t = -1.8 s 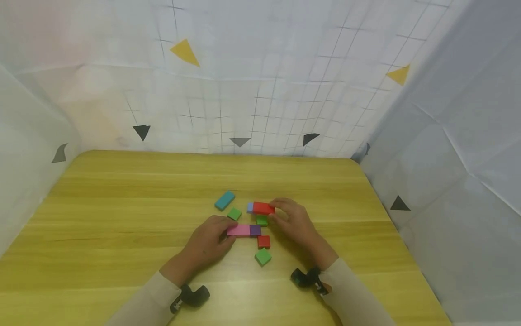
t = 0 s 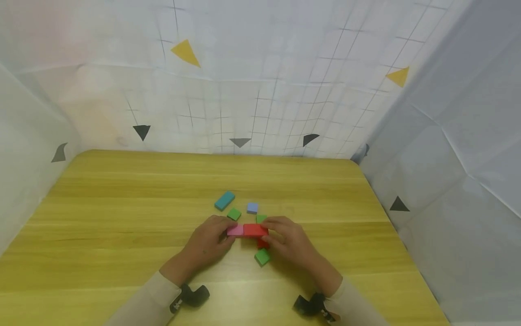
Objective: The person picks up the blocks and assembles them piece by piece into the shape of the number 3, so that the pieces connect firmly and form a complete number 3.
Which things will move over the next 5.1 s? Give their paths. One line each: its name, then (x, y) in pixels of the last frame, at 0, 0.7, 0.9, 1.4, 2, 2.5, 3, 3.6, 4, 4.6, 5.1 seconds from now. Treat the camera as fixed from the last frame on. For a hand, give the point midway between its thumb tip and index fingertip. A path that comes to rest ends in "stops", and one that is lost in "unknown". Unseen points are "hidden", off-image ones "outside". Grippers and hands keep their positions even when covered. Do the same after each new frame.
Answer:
long red rectangular block: (256, 230) (255, 233) (254, 235) (251, 238) (249, 242) (247, 244) (244, 250) (243, 255) (242, 259) (240, 264) (239, 263)
right hand: (267, 233) (267, 237) (266, 238) (263, 241) (262, 244) (260, 247) (257, 251) (255, 257) (254, 261) (253, 267) (251, 260)

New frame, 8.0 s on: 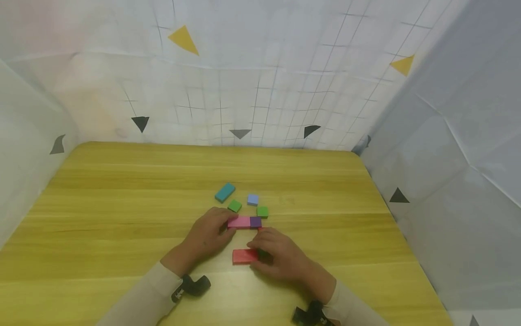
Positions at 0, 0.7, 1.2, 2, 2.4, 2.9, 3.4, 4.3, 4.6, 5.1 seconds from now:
lime green square block: hidden hidden hidden (211, 232) (211, 233) (207, 238) (210, 241) (216, 250) (218, 251) (222, 254)
left hand: (243, 223) (242, 223) (239, 222) (223, 230) (217, 234) (211, 241) (214, 243) (220, 254) (222, 256) (225, 259)

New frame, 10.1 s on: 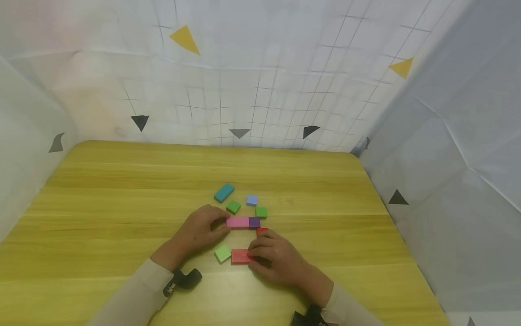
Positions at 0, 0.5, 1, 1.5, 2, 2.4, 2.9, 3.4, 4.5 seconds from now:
right hand: (254, 261) (255, 261) (254, 258) (257, 249) (262, 231) (264, 227) (266, 217) (267, 210) (265, 200)

